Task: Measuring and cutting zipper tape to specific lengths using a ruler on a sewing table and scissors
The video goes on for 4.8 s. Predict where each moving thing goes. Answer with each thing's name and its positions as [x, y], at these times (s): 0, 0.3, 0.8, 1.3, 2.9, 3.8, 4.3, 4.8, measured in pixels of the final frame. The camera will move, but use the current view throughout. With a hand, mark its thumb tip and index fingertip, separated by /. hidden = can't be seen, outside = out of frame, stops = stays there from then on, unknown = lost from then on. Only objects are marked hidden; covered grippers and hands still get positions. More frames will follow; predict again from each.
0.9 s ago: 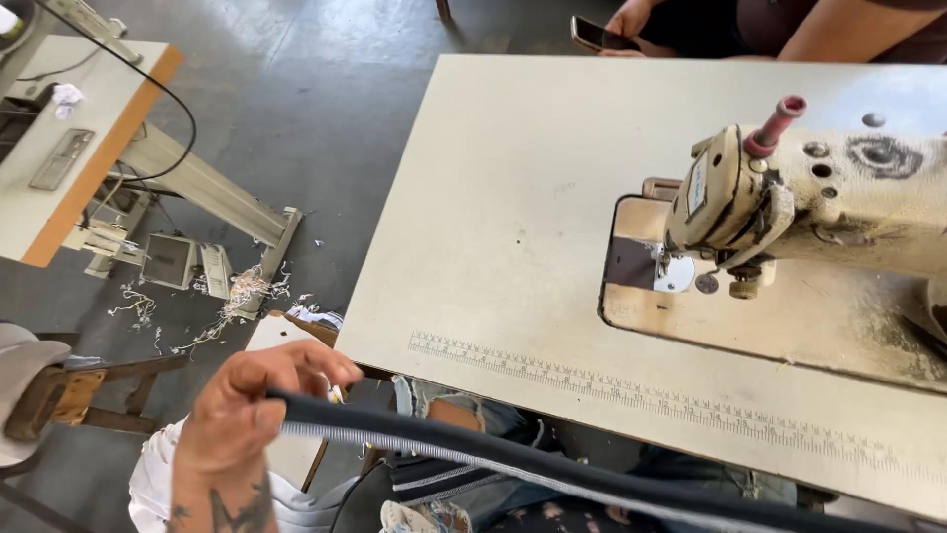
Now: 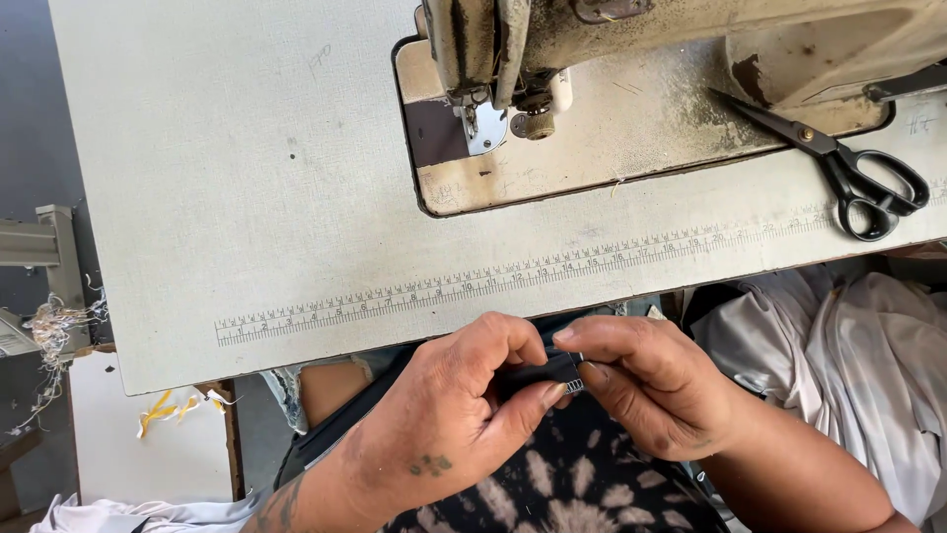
black zipper tape strip with grey edge: [545, 375] [541, 369] [540, 361] [440, 415] [467, 438] [483, 353] [491, 369] [558, 397]
left hand: [556, 389]/[534, 364] [551, 379]/[531, 350] [550, 379]/[533, 347] outside/[272, 449] [342, 476]/[334, 451] [80, 433]/[101, 458] outside [554, 402]/[549, 391]
right hand: [590, 371]/[565, 341] [590, 366]/[556, 332] [600, 359]/[565, 302] [586, 351]/[542, 334] [475, 418]/[466, 418] unknown

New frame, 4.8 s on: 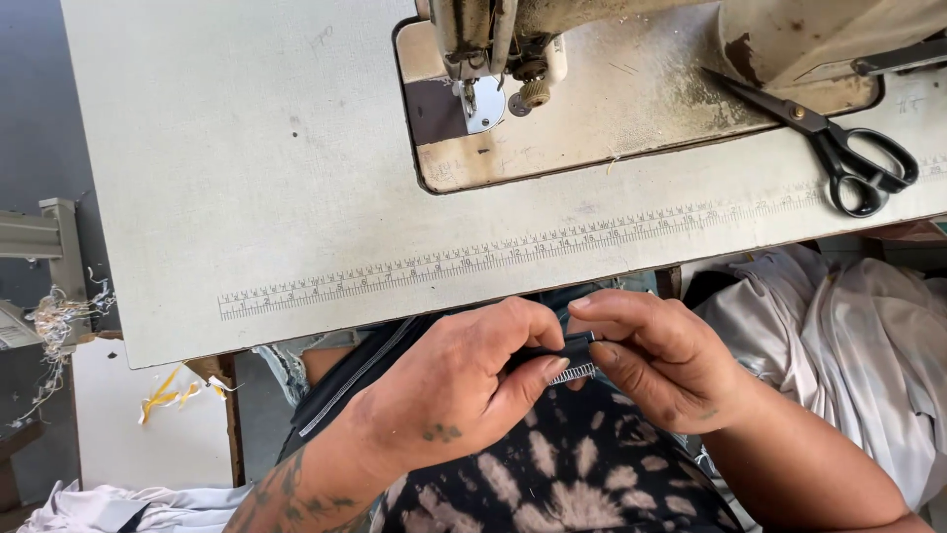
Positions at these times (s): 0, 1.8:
black zipper tape strip with grey edge: [559, 360] [516, 200]
left hand: [556, 363]/[552, 352] [315, 226]/[318, 233]
right hand: [598, 351]/[575, 311] [651, 205]/[654, 163]

